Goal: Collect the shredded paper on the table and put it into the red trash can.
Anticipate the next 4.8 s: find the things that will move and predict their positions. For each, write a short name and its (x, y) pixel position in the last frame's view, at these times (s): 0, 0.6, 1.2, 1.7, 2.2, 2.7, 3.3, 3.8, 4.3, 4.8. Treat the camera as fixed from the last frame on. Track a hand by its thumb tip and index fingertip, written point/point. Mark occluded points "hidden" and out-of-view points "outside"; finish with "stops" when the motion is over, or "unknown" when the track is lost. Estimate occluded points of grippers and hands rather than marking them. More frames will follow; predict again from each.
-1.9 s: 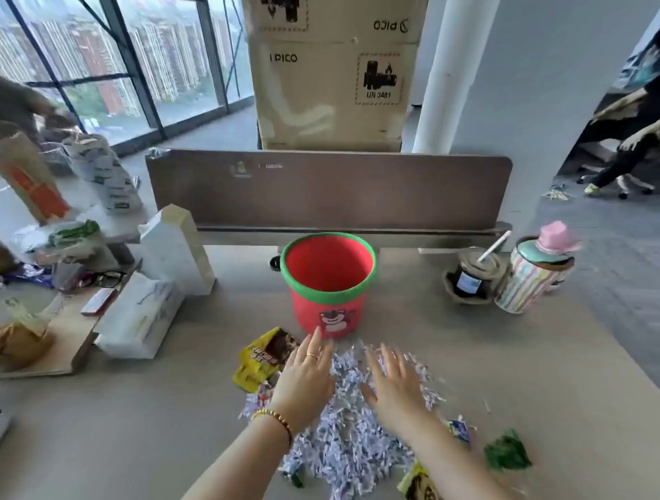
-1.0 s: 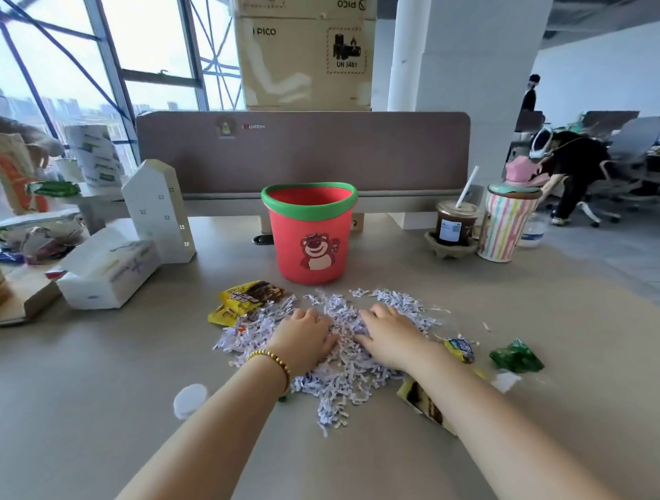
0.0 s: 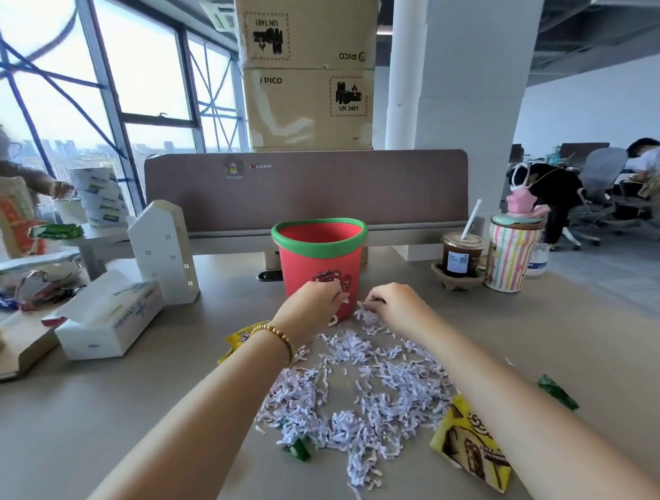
shredded white paper: (359, 312) (342, 204) (321, 219) (315, 384) (315, 384) (283, 393) (280, 386) (299, 302) (342, 208) (341, 209)
yellow snack wrapper: (242, 338) (242, 338) (242, 338) (242, 338) (267, 334) (268, 333) (264, 326) (273, 267) (303, 196) hidden
left hand: (344, 290)/(333, 299) (328, 183)/(319, 197) (313, 212)/(304, 226) (273, 229)/(277, 222) (272, 357)/(263, 323) (241, 353)/(259, 328) (234, 337)/(246, 319) (240, 276)/(248, 274) (274, 198)/(279, 200) (322, 227)/(308, 223)
right hand: (364, 299)/(367, 312) (348, 203)/(350, 213) (322, 226)/(328, 232) (316, 226)/(308, 225) (280, 356)/(289, 324) (265, 373)/(284, 347) (307, 361)/(289, 342) (300, 291)/(305, 301) (341, 192)/(344, 207) (340, 199)/(346, 207)

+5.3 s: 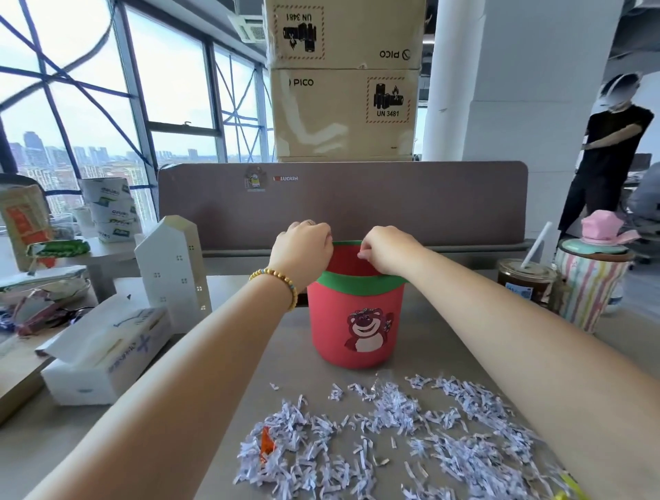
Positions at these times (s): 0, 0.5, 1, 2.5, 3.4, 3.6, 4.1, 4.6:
shredded white paper: (387, 438) (387, 438) (387, 438) (347, 397) (369, 208) (364, 229) (367, 263) outside
left hand: (325, 231)/(324, 236) (276, 334)/(276, 318) (316, 400)/(296, 373) (335, 374)/(327, 382) (359, 177)/(356, 192) (355, 203)/(350, 210) (335, 234)/(332, 242) (317, 258)/(320, 261)
right hand: (359, 251)/(362, 257) (349, 317)/(347, 322) (365, 388)/(375, 364) (357, 380)/(369, 406) (385, 204)/(399, 228) (386, 198)/(399, 221) (344, 235)/(358, 252) (368, 246)/(358, 251)

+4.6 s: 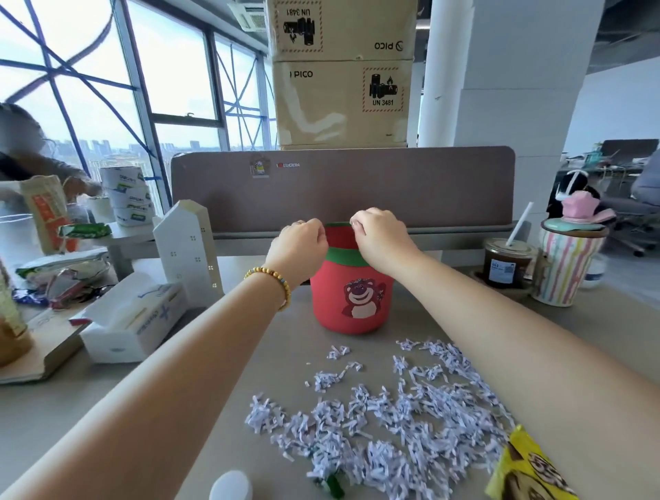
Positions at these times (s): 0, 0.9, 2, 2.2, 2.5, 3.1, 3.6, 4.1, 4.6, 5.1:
shredded white paper: (387, 428) (387, 428) (310, 416) (312, 410) (336, 359) (379, 209) (377, 208) (430, 402) stops
left hand: (317, 233)/(319, 237) (275, 433)/(255, 391) (300, 394)/(281, 412) (300, 418)/(276, 440) (310, 322)/(291, 355) (345, 174)/(343, 203) (349, 194)/(344, 213) (338, 210)/(334, 224) (385, 280)/(386, 281) (460, 428)/(444, 379)
right hand: (361, 222)/(353, 227) (304, 460)/(314, 405) (331, 406)/(325, 388) (343, 401)/(333, 394) (343, 355)/(343, 361) (377, 193)/(385, 208) (376, 194)/(381, 207) (364, 223)/(353, 232) (461, 282)/(447, 284) (509, 407)/(503, 378)

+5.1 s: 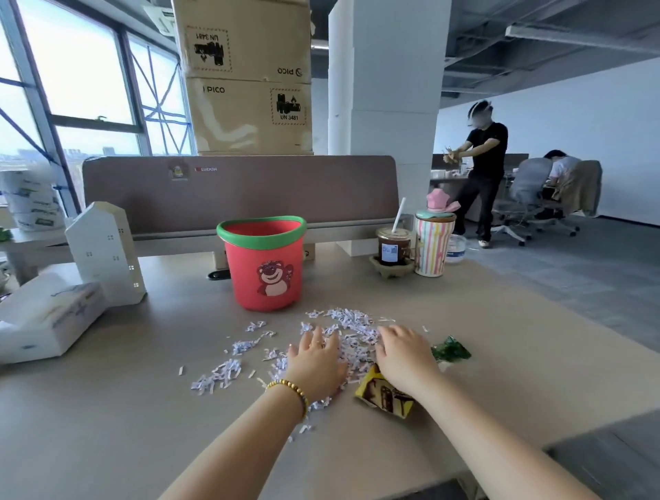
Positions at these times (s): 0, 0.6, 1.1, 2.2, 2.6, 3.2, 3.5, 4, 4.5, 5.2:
shredded white paper: (340, 345) (343, 341) (345, 343) (288, 214) (272, 205) (322, 355) stops
yellow snack wrapper: (384, 393) (376, 392) (382, 385) (322, 265) (300, 234) (277, 218) hidden hidden hidden hidden
clear plastic wrapper: (439, 373) (439, 373) (439, 373) (439, 373) (439, 373) (439, 373) (439, 373) (439, 373) (439, 373) (452, 373)
left hand: (344, 360)/(336, 330) (353, 353)/(342, 341) (343, 334)/(334, 337) (282, 204)/(273, 218) (269, 197)/(261, 207) (244, 202)/(244, 213) (237, 208)/(241, 218) (277, 207)/(282, 214) (380, 322)/(378, 315) (460, 380)/(435, 344)
right hand: (376, 340)/(377, 323) (383, 348)/(379, 340) (376, 327)/(382, 330) (322, 210)/(332, 232) (303, 189)/(310, 209) (292, 181)/(290, 197) (272, 222)/(280, 226) (311, 205)/(319, 221) (433, 304)/(424, 302) (443, 347)/(443, 333)

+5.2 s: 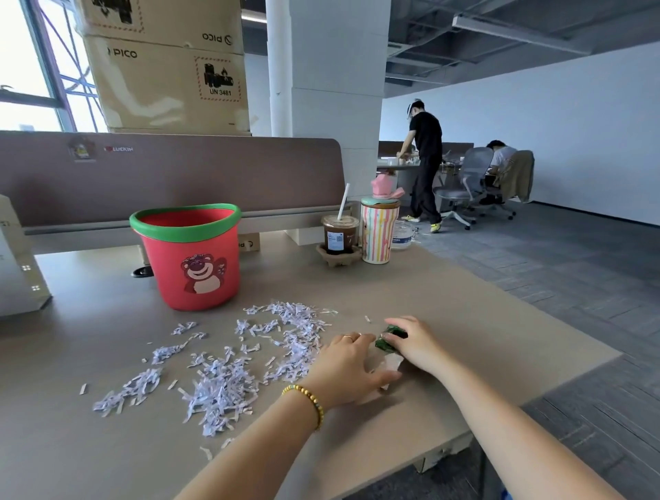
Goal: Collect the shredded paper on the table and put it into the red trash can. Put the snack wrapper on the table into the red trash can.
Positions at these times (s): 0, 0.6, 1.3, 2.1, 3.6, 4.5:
shredded white paper: (247, 361) (247, 361) (247, 361) (247, 361) (271, 345) (278, 335)
crumpled green wrapper: (391, 338) (386, 335) (362, 306) (201, 193) hidden hidden
clear plastic wrapper: (390, 363) (383, 360) (325, 316) (177, 208) hidden hidden
left hand: (396, 370)/(374, 335) (373, 349)/(372, 352) (314, 299)/(317, 303) (151, 199)/(157, 198) (302, 355)/(283, 327) (269, 320)/(266, 317)
right hand: (383, 336)/(384, 322) (393, 344)/(393, 335) (365, 311)/(373, 302) (213, 203)/(215, 192) (348, 340)/(367, 318) (288, 317)/(286, 313)

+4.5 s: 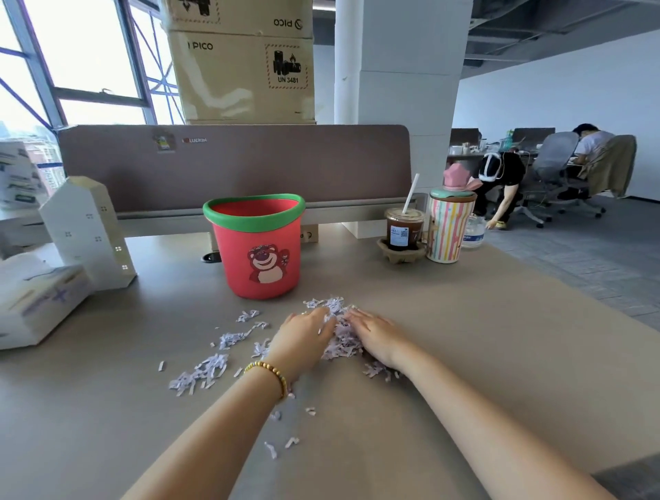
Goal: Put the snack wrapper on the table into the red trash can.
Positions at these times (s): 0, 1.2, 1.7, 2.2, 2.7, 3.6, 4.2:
shredded white paper: (338, 332) (274, 341) (275, 341) (280, 338) (276, 332) (275, 282) (269, 169)
left hand: (332, 317)/(328, 313) (259, 352)/(215, 327) (221, 332)/(206, 318) (265, 332)/(257, 310) (268, 348)/(265, 330) (249, 270)/(247, 282) (241, 160)/(241, 176)
right hand: (351, 314)/(346, 310) (277, 339)/(289, 310) (295, 319)/(301, 308) (289, 321)/(296, 304) (276, 346)/(283, 329) (287, 276)/(281, 292) (282, 169)/(277, 181)

